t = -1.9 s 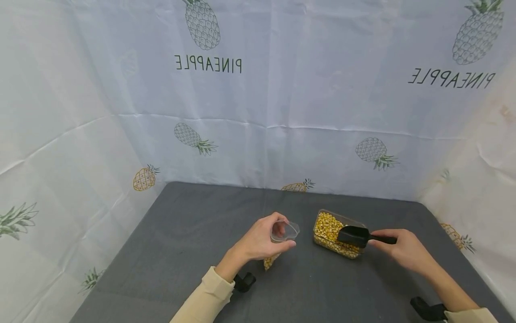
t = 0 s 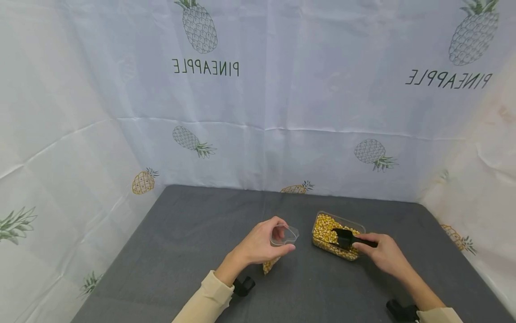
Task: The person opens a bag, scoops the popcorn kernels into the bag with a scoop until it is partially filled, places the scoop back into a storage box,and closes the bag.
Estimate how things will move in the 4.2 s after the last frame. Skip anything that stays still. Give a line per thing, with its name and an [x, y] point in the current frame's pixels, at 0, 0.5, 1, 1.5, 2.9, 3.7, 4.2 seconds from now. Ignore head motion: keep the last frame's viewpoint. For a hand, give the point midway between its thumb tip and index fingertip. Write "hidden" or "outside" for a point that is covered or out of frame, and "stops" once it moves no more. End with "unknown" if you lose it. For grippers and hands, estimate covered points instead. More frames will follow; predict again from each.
black plastic scoop: [347, 239] [348, 237] [349, 234] [349, 232] [326, 227] [312, 229] [306, 233]
right hand: [356, 244] [359, 243] [364, 241] [366, 238] [342, 233] [329, 234] [322, 236]

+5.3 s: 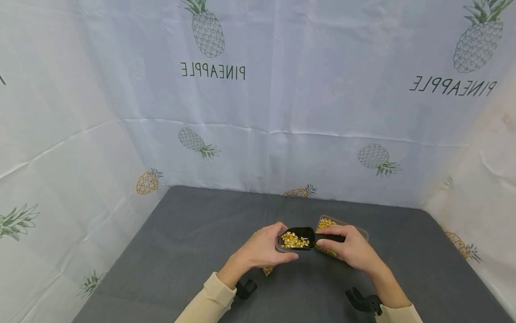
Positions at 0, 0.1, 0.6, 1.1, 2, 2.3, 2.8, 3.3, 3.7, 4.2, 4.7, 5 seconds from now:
right hand: [318, 241] [318, 240] [317, 240] [317, 240] [314, 241] [313, 242] [312, 243] [308, 246] [310, 245] [314, 244] [308, 248] [312, 246]

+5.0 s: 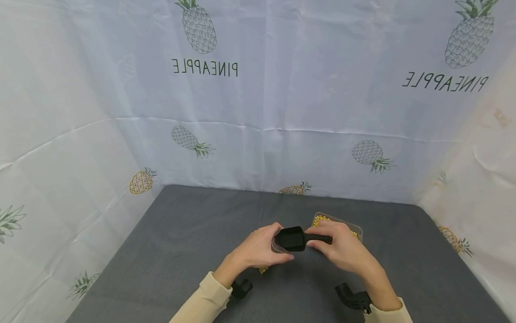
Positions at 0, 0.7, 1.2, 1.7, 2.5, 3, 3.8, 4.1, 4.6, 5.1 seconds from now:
black plastic scoop: [293, 239] [300, 237] [309, 237] [326, 234] [349, 237] [354, 239] [350, 241] [347, 241] stops
left hand: [290, 249] [289, 247] [289, 248] [289, 247] [287, 243] stops
right hand: [306, 243] [311, 243] [323, 242] [340, 239] [363, 242] [368, 244] [362, 244] [357, 246] [351, 246] [353, 246]

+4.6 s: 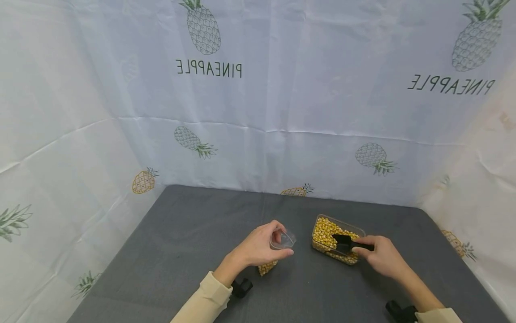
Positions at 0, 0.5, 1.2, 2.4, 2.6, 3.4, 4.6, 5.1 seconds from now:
black plastic scoop: [347, 244] [347, 242] [347, 239] [342, 232] [339, 231] [323, 231] [303, 236] [299, 237]
right hand: [354, 249] [356, 249] [360, 246] [359, 237] [357, 237] [339, 236] [319, 240] [314, 239]

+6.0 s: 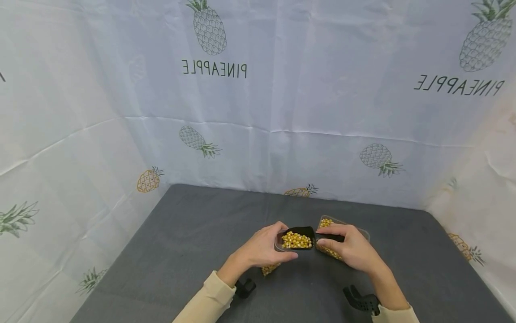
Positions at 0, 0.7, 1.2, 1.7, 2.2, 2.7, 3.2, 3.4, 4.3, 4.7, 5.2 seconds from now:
right hand: [317, 239] [309, 243] [317, 241] [319, 242] [317, 244] [309, 246] [314, 245] [316, 244] [309, 249] [312, 246] [314, 243]

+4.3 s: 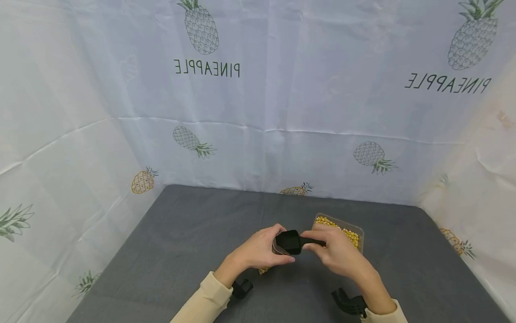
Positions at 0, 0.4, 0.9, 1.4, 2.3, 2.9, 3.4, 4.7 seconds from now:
black plastic scoop: [291, 241] [294, 239] [294, 236] [306, 233] [322, 233] [337, 239] [349, 239] [358, 233]
right hand: [303, 247] [306, 244] [308, 241] [319, 237] [339, 237] [355, 243] [364, 243] [372, 237]

